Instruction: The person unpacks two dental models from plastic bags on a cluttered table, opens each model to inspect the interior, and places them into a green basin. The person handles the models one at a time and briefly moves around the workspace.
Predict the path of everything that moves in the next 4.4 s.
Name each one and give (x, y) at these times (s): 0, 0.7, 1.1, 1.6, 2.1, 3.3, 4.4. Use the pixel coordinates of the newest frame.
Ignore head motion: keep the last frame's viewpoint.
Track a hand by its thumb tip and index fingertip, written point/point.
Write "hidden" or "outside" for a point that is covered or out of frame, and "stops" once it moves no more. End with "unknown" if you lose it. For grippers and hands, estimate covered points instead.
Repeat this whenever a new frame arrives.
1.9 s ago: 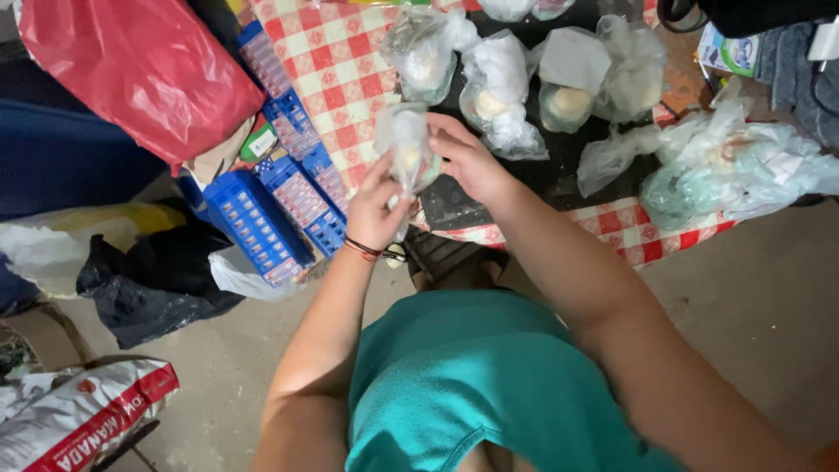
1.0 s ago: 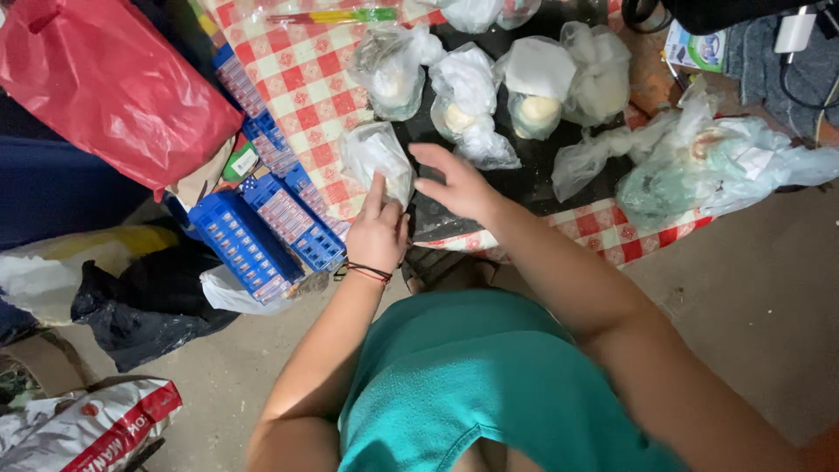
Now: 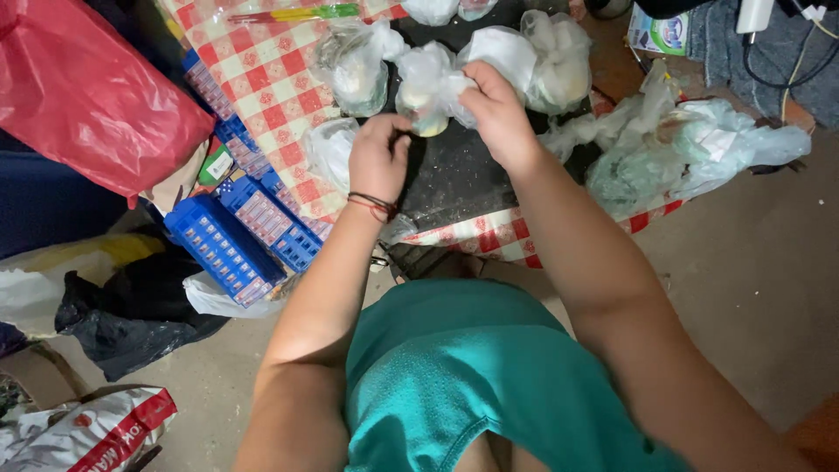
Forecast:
translucent plastic bag: (433, 89) (451, 115) (451, 125) (450, 125) (451, 127) (453, 124) (476, 120)
left hand: (401, 141)/(409, 127) (473, 162)/(472, 136) (459, 163)/(456, 151) (461, 169)/(458, 157) (453, 163)/(457, 172) (464, 167)/(457, 170) (410, 155)/(417, 147)
right hand: (460, 93)/(454, 87) (479, 152)/(478, 129) (473, 175)/(473, 149) (464, 175)/(467, 158) (473, 153)/(471, 147) (477, 160)/(475, 156) (550, 172)/(550, 175)

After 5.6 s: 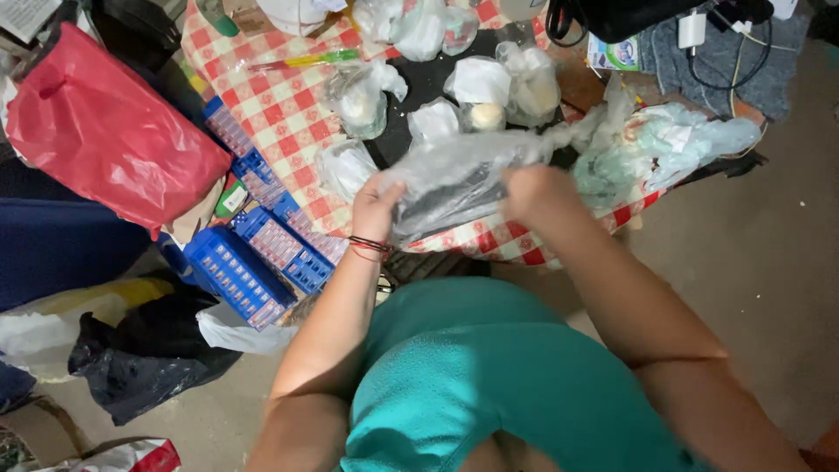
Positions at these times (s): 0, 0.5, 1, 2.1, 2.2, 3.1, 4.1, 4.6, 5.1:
translucent plastic bag: (452, 168) (449, 149) (443, 103) (440, 109) (440, 109) (440, 109) (434, 122) (446, 103) (444, 123)
white paper note: hidden hidden (442, 128) (451, 148) (455, 155) (468, 178) (380, 200) (394, 187) (406, 177)
left hand: (404, 182)/(398, 177) (367, 181)/(353, 163) (400, 148)/(402, 123) (437, 160)/(417, 123) (438, 166)/(419, 128) (425, 187)/(419, 183) (369, 176)/(381, 170) (430, 129)/(434, 121) (434, 146)/(436, 128)
right hand: (503, 208)/(517, 201) (500, 133)/(518, 151) (503, 146)/(488, 112) (472, 138)/(471, 133) (477, 149)/(481, 141) (509, 182)/(506, 196) (494, 147)/(486, 161) (472, 115)/(473, 116) (460, 137)/(461, 134)

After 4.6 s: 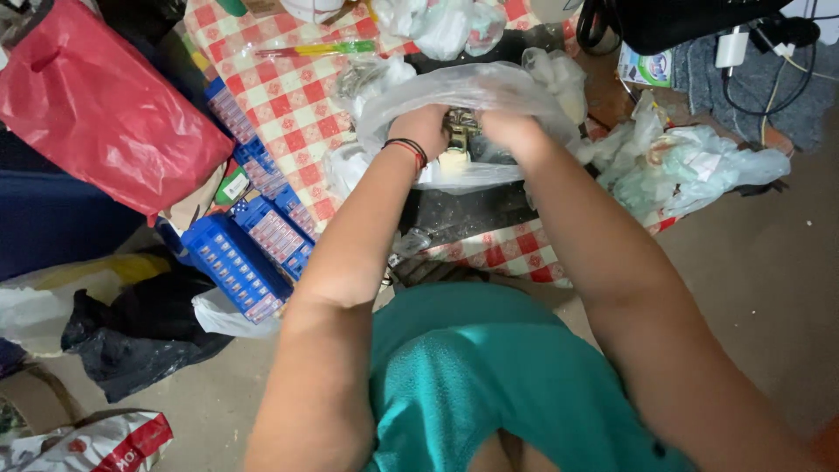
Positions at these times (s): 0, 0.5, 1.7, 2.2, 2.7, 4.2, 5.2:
translucent plastic bag: (461, 105) (459, 128) (446, 148) (463, 132) (555, 204) stops
white paper note: (402, 194) (415, 181) hidden (449, 174) hidden hidden hidden
dental model on metal hinge: (456, 144) (450, 165) (533, 182) (550, 189) (532, 218) (520, 266) (523, 243)
left hand: (443, 131)/(447, 123) (446, 151)/(449, 130) (461, 173)/(455, 157) (461, 159)/(446, 144) (512, 245)/(514, 178) (520, 283)/(502, 207) (442, 215)/(509, 168)
right hand: (488, 118)/(488, 118) (475, 144)/(475, 140) (552, 158)/(540, 164) (573, 134)/(553, 154) (541, 138)/(509, 167) (578, 254)/(534, 187) (532, 278)/(498, 213)

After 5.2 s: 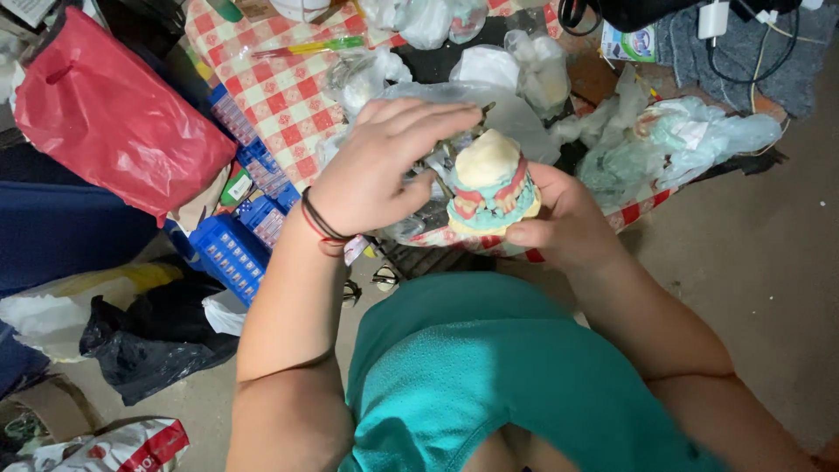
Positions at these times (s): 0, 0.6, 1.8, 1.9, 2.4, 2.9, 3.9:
dental model on metal hinge: (489, 186) (481, 182) (461, 142) (461, 143) (454, 131) stops
left hand: (420, 176)/(477, 122) (472, 157)/(478, 117) (469, 113)/(461, 70) (469, 113)/(461, 70) (455, 90)/(453, 71) (449, 77)/(449, 44) (451, 79)/(457, 94)
right hand: (508, 231)/(477, 176) (497, 234)/(473, 177) (474, 214)/(476, 198) (472, 213)/(476, 198) (470, 206)/(471, 189) (460, 218)/(476, 187) (459, 229)/(475, 189)

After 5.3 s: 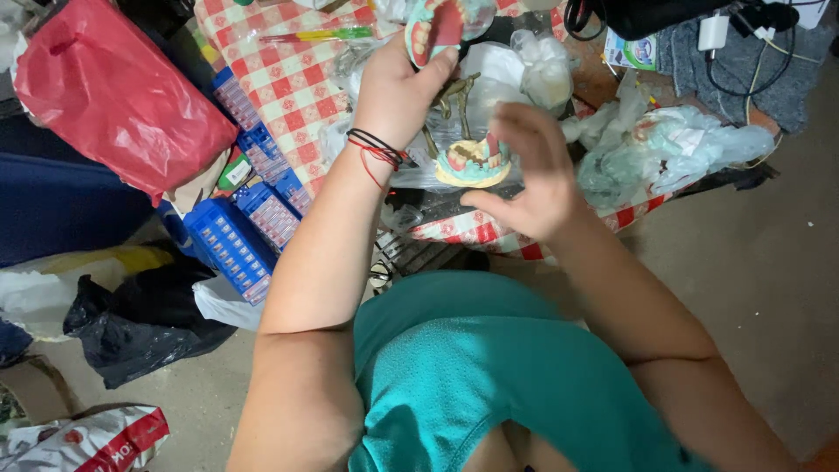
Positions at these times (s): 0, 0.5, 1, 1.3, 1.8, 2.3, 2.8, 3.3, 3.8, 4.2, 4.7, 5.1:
dental model on metal hinge: (456, 102) (463, 110) (467, 114) (466, 112) (472, 123) (476, 124) (482, 100) (463, 110) (457, 122) stops
left hand: (451, 52)/(439, 59) (459, 55)/(461, 70) (467, 65)/(476, 84) (465, 63)/(474, 78) (468, 106)/(446, 41) (470, 104)/(454, 41) (471, 111)/(406, 30) (497, 234)/(502, 130) (493, 192)/(503, 137) (493, 192)/(506, 144) (475, 215)/(494, 160) (478, 213)/(499, 156)
right hand: (463, 198)/(493, 128) (467, 219)/(494, 153) (464, 216)/(482, 167) (468, 223)/(491, 127) (477, 206)/(520, 110) (480, 198)/(510, 118) (493, 198)/(514, 128) (486, 203)/(507, 136) (483, 215)/(498, 147) (480, 219)/(498, 154) (469, 223)/(488, 181) (474, 226)/(490, 197)

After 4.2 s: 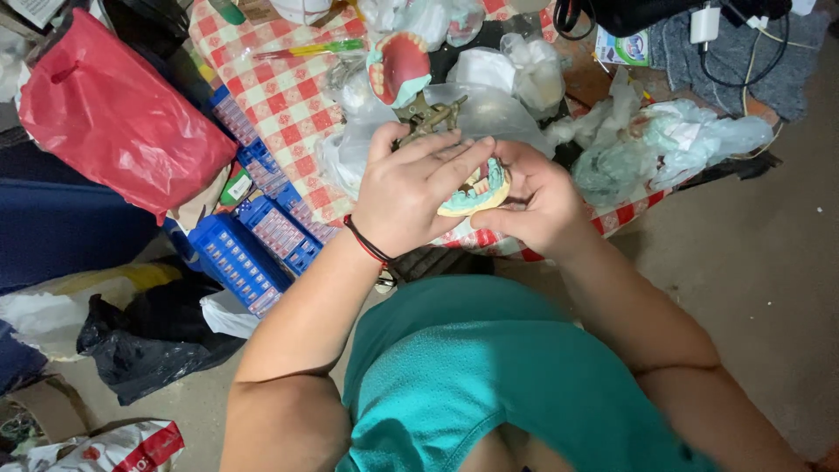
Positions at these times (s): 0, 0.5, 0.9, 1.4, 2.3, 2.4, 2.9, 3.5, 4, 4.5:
dental model on metal hinge: (437, 128) (434, 128) (439, 130) (434, 127) (432, 112) (430, 110) (432, 107) (445, 99) (503, 89) (485, 123)
left hand: (482, 195)/(491, 147) (466, 219)/(480, 164) (468, 216)/(485, 159) (464, 211)/(483, 155) (464, 195)/(478, 151) (463, 189)/(476, 148) (483, 187)/(485, 125) (496, 174)/(495, 124) (423, 159)/(381, 64) (400, 26)/(484, 24)
right hand: (472, 221)/(486, 156) (458, 227)/(474, 185) (463, 230)/(476, 201) (485, 185)/(490, 185) (488, 173)/(485, 179) (486, 170)/(481, 175) (485, 202)/(478, 122) (482, 208)/(466, 154) (517, 195)/(514, 115) (514, 223)/(509, 154)

